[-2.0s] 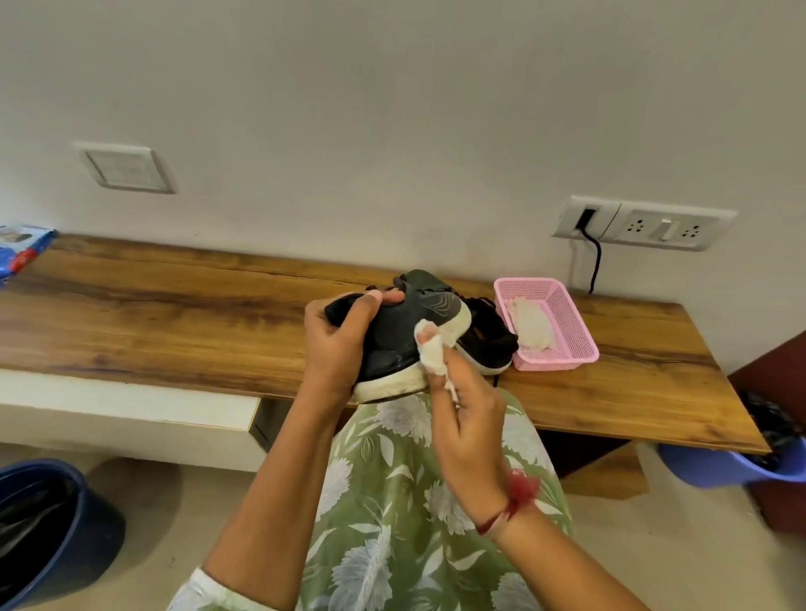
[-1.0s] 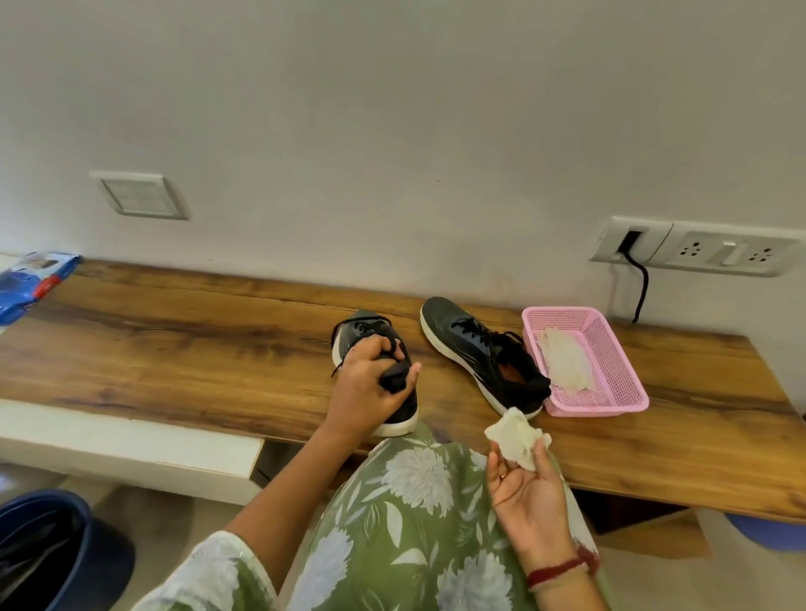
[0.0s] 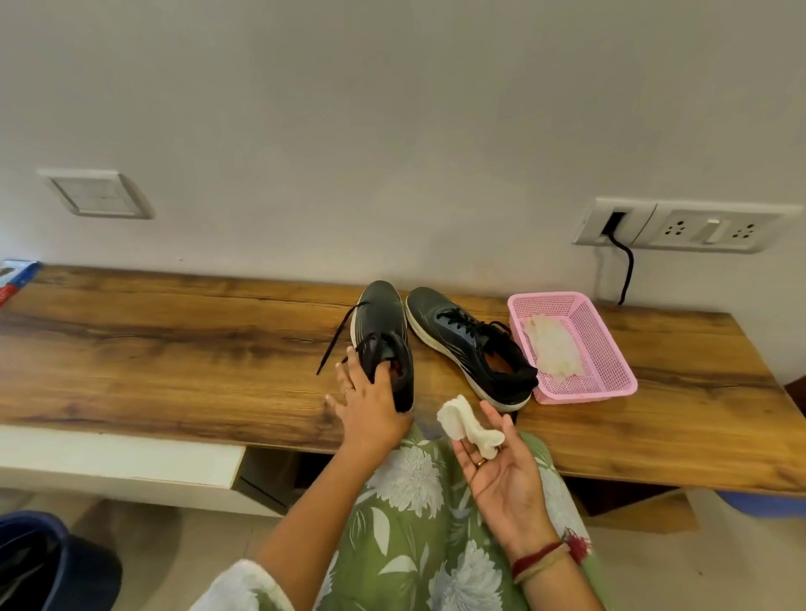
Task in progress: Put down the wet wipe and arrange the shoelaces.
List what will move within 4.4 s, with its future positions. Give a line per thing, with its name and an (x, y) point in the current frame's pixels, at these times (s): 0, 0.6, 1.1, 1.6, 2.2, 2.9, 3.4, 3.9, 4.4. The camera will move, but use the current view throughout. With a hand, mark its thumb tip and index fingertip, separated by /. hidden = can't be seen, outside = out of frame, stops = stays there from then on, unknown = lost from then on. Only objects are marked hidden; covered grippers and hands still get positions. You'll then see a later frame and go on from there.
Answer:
dark grey sneaker: (470, 348) (470, 348) (470, 348) (470, 348) (459, 347) (441, 362) (448, 360) stops
crumpled white wet wipe: (469, 425) (496, 412) (587, 434) (584, 432) (592, 430) stops
left hand: (414, 407)/(389, 364) (473, 415)/(463, 387) (473, 410)/(463, 386) (478, 411)/(464, 382) (454, 401)/(440, 372) (394, 401)/(372, 384) (451, 384)/(435, 360) (440, 391)/(407, 375) (458, 375)/(476, 343)
right hand: (505, 419)/(477, 403) (509, 417)/(486, 405) (598, 426)/(602, 427) (603, 409)/(628, 403) (485, 394)/(489, 376) (429, 420)/(439, 410) (484, 385)/(486, 379) (450, 397)/(469, 374) (464, 398)/(474, 370)

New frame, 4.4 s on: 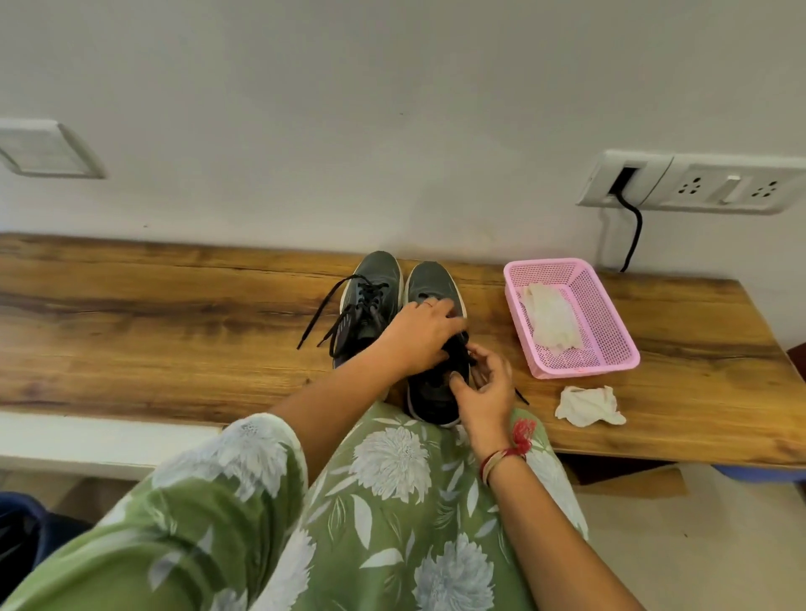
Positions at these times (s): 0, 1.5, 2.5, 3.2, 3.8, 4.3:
dark grey sneaker: (436, 340) (432, 354) (433, 353) (430, 357) (428, 365) (427, 369)
left hand: (449, 350)/(468, 315) (422, 323)/(432, 304) (434, 312)/(445, 300) (431, 256)/(446, 253) (417, 196)/(445, 199) (494, 242)/(501, 225)
right hand: (455, 374)/(465, 345) (464, 317)/(461, 321) (435, 330)/(438, 324) (469, 281)/(465, 287) (476, 255)/(463, 247) (519, 170)/(493, 156)

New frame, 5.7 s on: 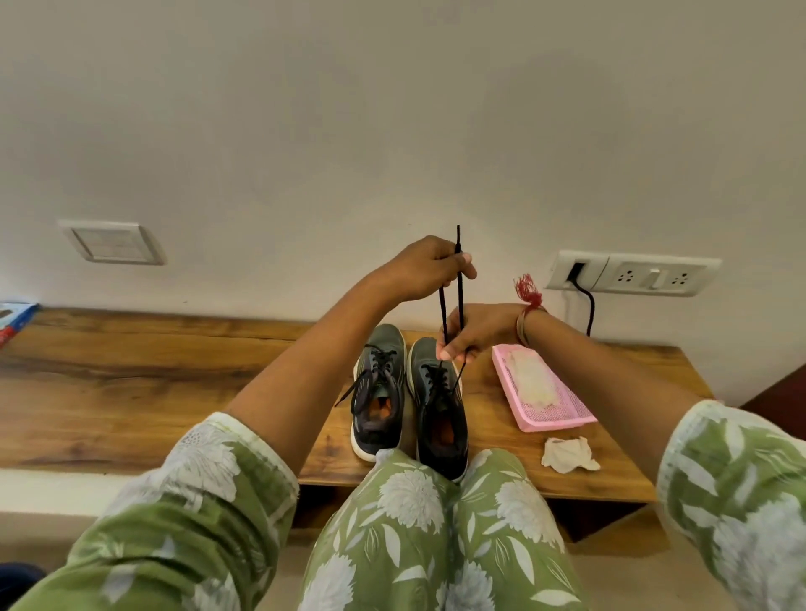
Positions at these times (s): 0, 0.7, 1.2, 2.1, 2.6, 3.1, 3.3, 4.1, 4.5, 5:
left hand: (467, 252)/(474, 273) (456, 239)/(436, 207) (458, 217)/(463, 214) (496, 232)/(464, 207) (491, 236)/(482, 244) (451, 258)/(474, 257) (458, 257)/(478, 254) (432, 253)/(440, 252) (408, 274)/(413, 273) (428, 338)/(419, 336)
right hand: (441, 355)/(438, 356) (453, 250)/(441, 269) (479, 224)/(472, 228) (497, 229)/(484, 226) (488, 234)/(481, 233) (476, 259)/(466, 257) (478, 251)/(472, 252) (499, 241)/(495, 238) (516, 264)/(512, 258) (482, 329)/(484, 333)

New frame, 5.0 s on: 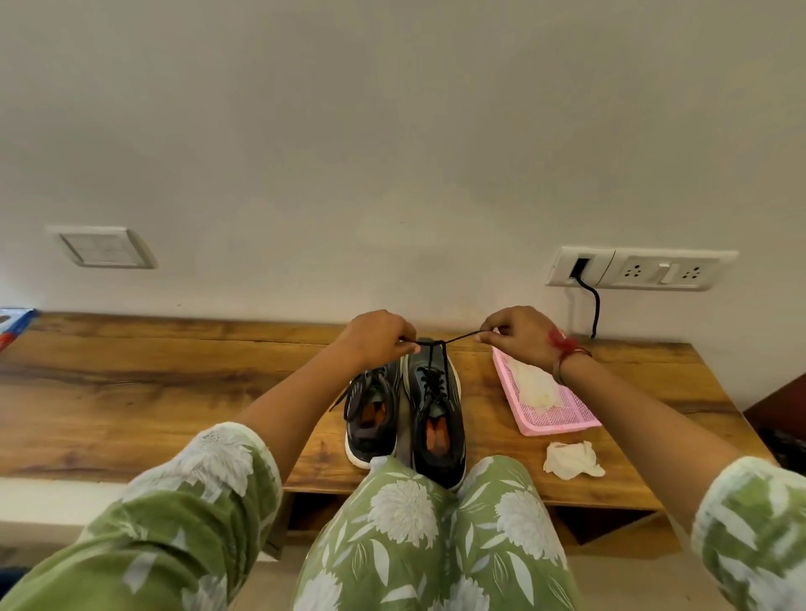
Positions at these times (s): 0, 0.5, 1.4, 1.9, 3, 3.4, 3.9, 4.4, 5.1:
left hand: (421, 343)/(411, 341) (412, 336)/(425, 334) (351, 362)/(360, 376) (435, 407)/(424, 371) (434, 394)/(423, 398) (416, 390)/(416, 396) (430, 372)/(443, 381) (435, 378)/(441, 379) (441, 385)/(442, 375)
right hand: (477, 333)/(479, 338) (475, 334)/(476, 339) (509, 373)/(505, 373) (447, 397)/(451, 380) (467, 413)/(466, 415) (470, 403)/(468, 408) (468, 369)/(460, 374) (452, 389)/(451, 373) (457, 381)/(459, 380)

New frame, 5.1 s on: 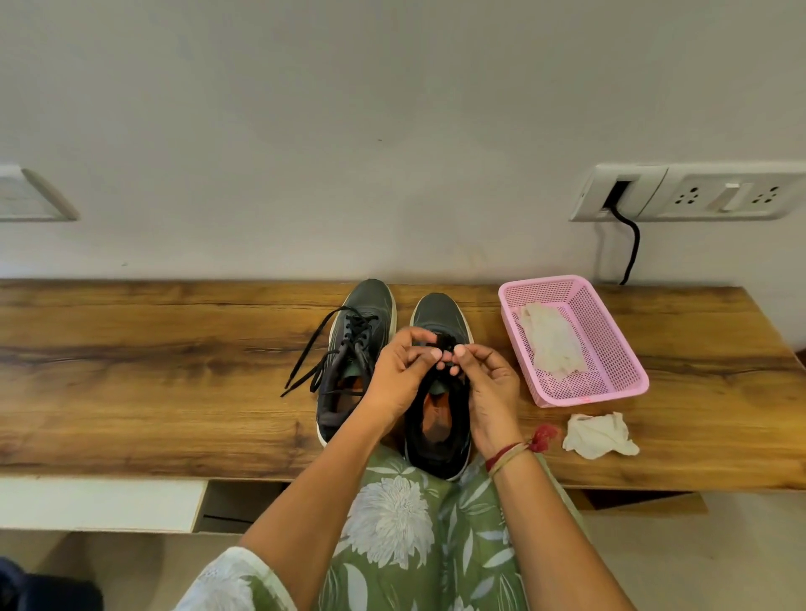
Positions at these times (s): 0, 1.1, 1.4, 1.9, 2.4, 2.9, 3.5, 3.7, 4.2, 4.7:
left hand: (436, 354)/(437, 341) (434, 355)/(428, 330) (435, 360)/(424, 339) (432, 350)/(441, 348) (407, 348)/(409, 332) (404, 347)/(406, 341) (391, 320)/(405, 309) (422, 313)/(430, 296) (443, 327)/(434, 301) (437, 314)/(416, 316)
right hand: (455, 349)/(459, 348) (443, 362)/(441, 355) (448, 360)/(446, 354) (445, 352)/(450, 347) (469, 359)/(475, 362) (476, 357)/(479, 368) (448, 392)/(445, 381) (435, 369)/(422, 379) (443, 355)/(426, 375) (448, 346)/(428, 354)

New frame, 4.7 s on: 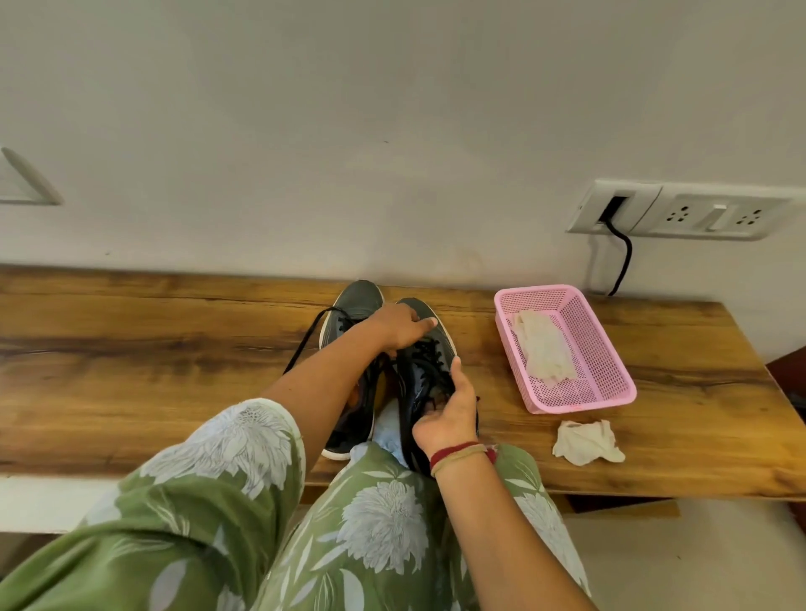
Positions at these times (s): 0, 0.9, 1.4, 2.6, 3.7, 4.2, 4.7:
dark grey sneaker: (427, 380) (436, 384) (431, 384) (437, 382) (454, 359) stops
left hand: (436, 318)/(413, 319) (454, 345)/(436, 320) (439, 338)/(414, 304) (439, 357)/(431, 339) (369, 431)/(352, 408) (311, 347)/(301, 326) (353, 321)/(346, 300)
right hand: (447, 351)/(426, 358) (456, 381)/(439, 385) (412, 381)/(412, 378) (489, 432)/(458, 478) (479, 438)/(469, 417) (329, 387)/(324, 389) (374, 358)/(364, 365)

